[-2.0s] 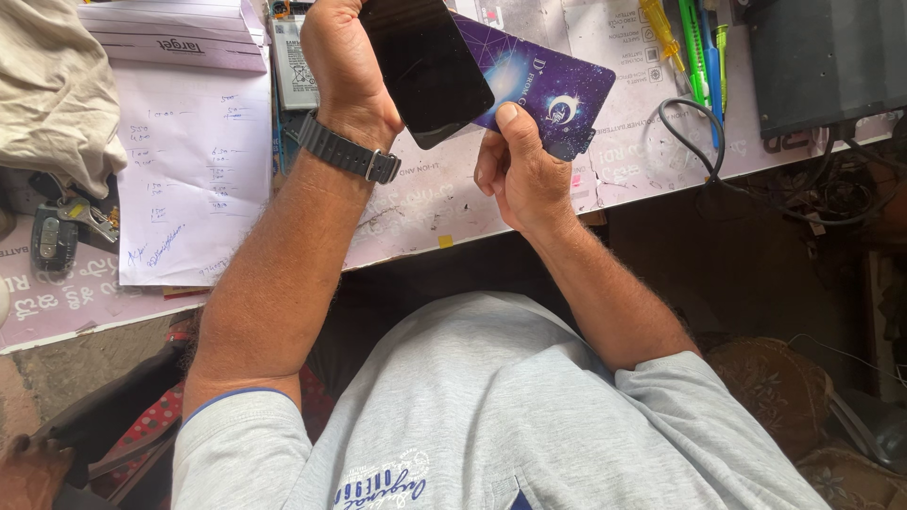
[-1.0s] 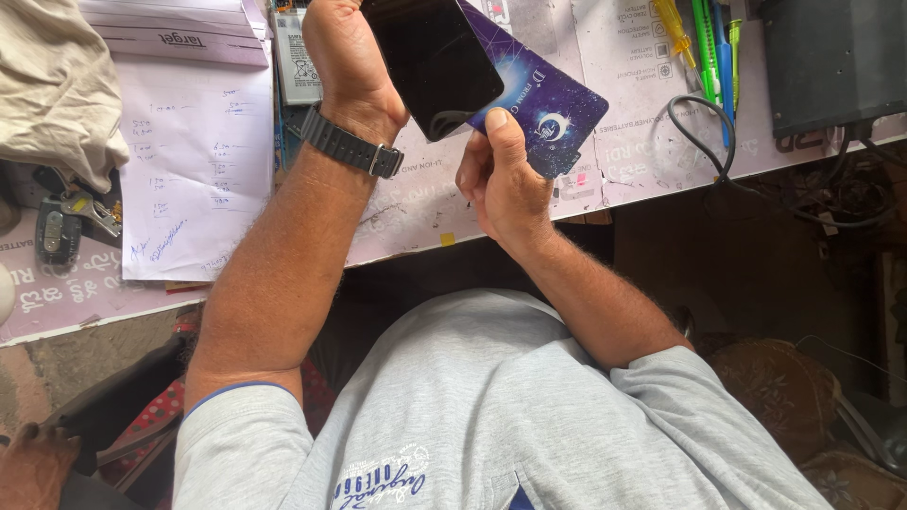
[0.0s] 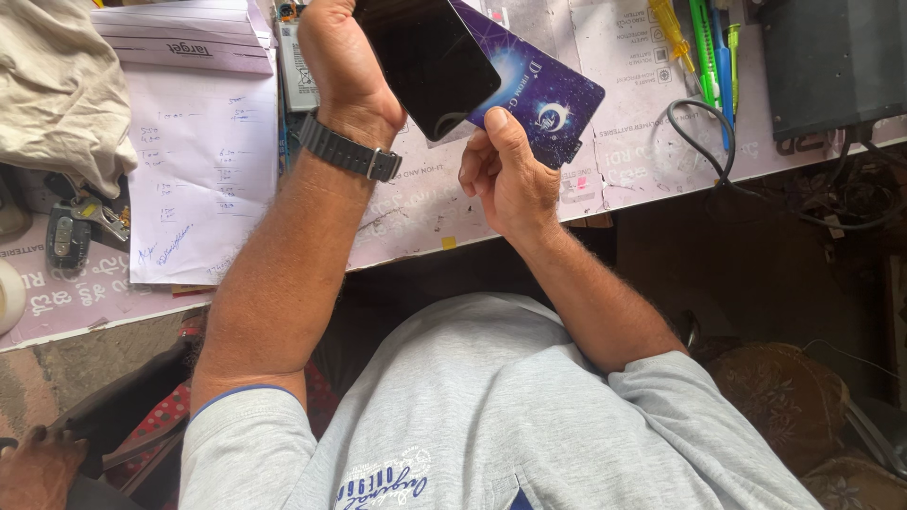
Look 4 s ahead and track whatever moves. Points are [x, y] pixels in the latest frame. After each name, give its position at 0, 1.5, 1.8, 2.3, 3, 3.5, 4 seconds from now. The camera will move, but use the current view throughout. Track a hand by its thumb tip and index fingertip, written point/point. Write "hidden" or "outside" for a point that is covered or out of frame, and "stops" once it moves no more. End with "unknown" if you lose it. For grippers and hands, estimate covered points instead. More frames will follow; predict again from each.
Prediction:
purple printed plastic card: [516, 75] [498, 68] [489, 110] [479, 101] [476, 109] [472, 112] [474, 116]
left hand: outside/[364, 11] outside outside/[378, 4] outside/[367, 24] outside/[364, 16] outside/[368, 6] outside
right hand: [503, 114]/[483, 141] [532, 129]/[494, 134] [526, 119]/[510, 114] [492, 109]/[482, 117] [491, 115]/[484, 125] [485, 119]/[482, 131] [481, 123]/[472, 132]

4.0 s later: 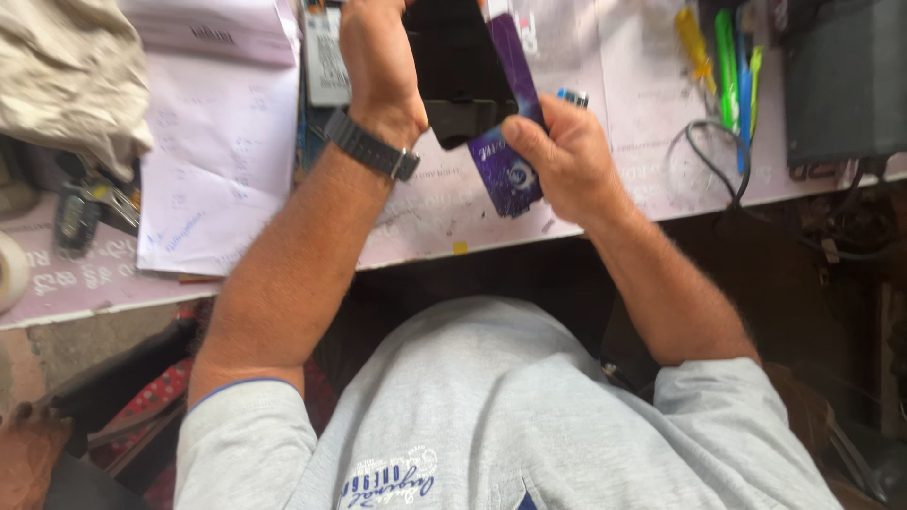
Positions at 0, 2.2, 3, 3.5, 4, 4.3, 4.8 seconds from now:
black smartphone: [458, 60] [472, 65] [462, 71] [472, 77] stops
left hand: outside outside/[432, 13] outside/[423, 17] outside/[419, 21] unknown
right hand: [511, 127]/[499, 134] [664, 116]/[719, 64] [515, 127]/[510, 133] [514, 142]/[507, 145] stops

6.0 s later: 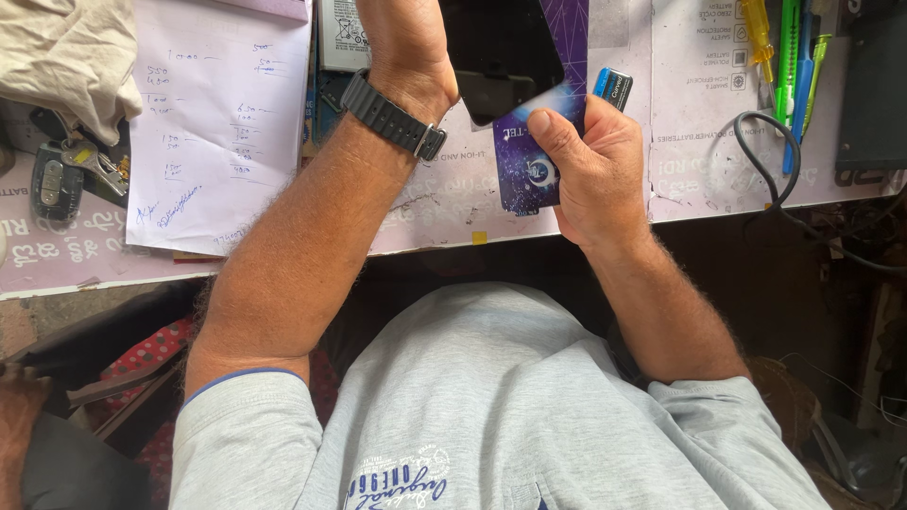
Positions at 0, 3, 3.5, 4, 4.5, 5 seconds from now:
black smartphone: [497, 37] hidden hidden outside outside outside
purple printed plastic card: [541, 108] [531, 104] outside outside outside outside
right hand: [543, 117]/[532, 119] [528, 119]/[524, 116] outside outside outside outside

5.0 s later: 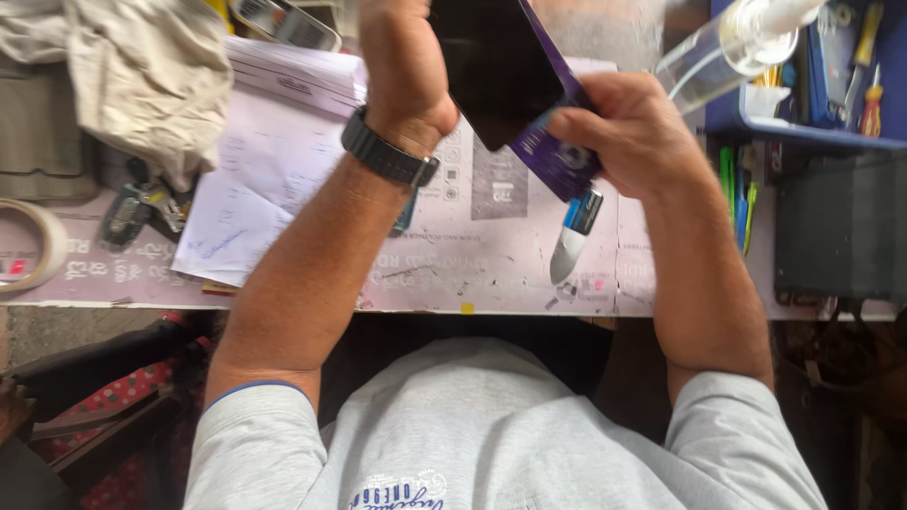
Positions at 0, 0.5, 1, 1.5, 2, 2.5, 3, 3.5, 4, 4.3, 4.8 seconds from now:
black smartphone: [493, 60] [443, 29] [444, 19] [488, 72] [506, 86] [476, 58] [491, 62] [471, 53] [480, 65] [467, 57] [466, 54]
purple printed plastic card: [544, 116] [550, 67] [555, 43] [583, 78] [593, 82] [571, 79] [585, 83] [587, 101] [588, 99] [580, 105] [573, 122]
left hand: outside outside outside outside outside/[505, 6] outside outside/[421, 0] outside/[399, 3] outside/[400, 10] outside/[394, 12] outside/[392, 2]
right hand: [558, 122]/[543, 111] [674, 55]/[603, 55] [612, 111]/[574, 75] [596, 90]/[593, 94] [592, 93]/[591, 97] [586, 90]/[581, 100] [588, 100]/[555, 126] [563, 113]/[542, 159] [558, 114]/[541, 163] [555, 119]/[535, 161] [549, 131]/[523, 162]

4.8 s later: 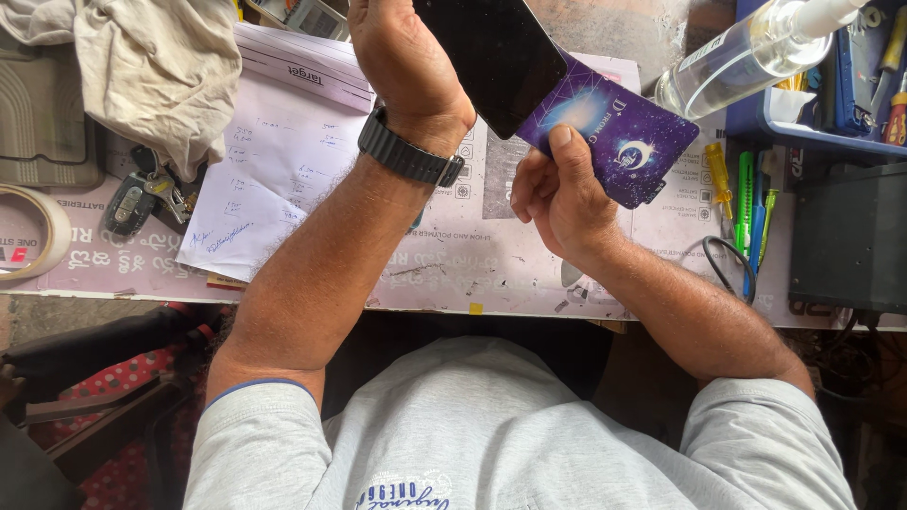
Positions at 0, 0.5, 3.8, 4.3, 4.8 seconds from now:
purple printed plastic card: [592, 122] [592, 132] [531, 143] stops
right hand: [567, 131]/[538, 161] [566, 137]/[537, 169] [542, 122]/[525, 123] [536, 130]/[518, 129] [538, 125]/[523, 133]

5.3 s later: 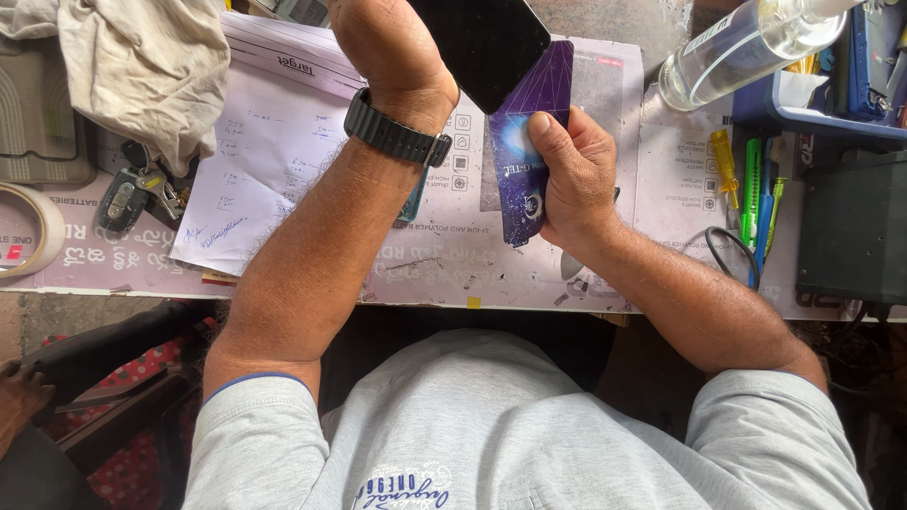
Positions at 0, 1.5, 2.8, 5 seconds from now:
black smartphone: [472, 25] [485, 42] [479, 32] outside
purple printed plastic card: [527, 136] [523, 141] [529, 139] [599, 82]
right hand: [542, 117]/[526, 128] [534, 117]/[520, 127] [541, 114]/[522, 122] [617, 59]/[590, 52]

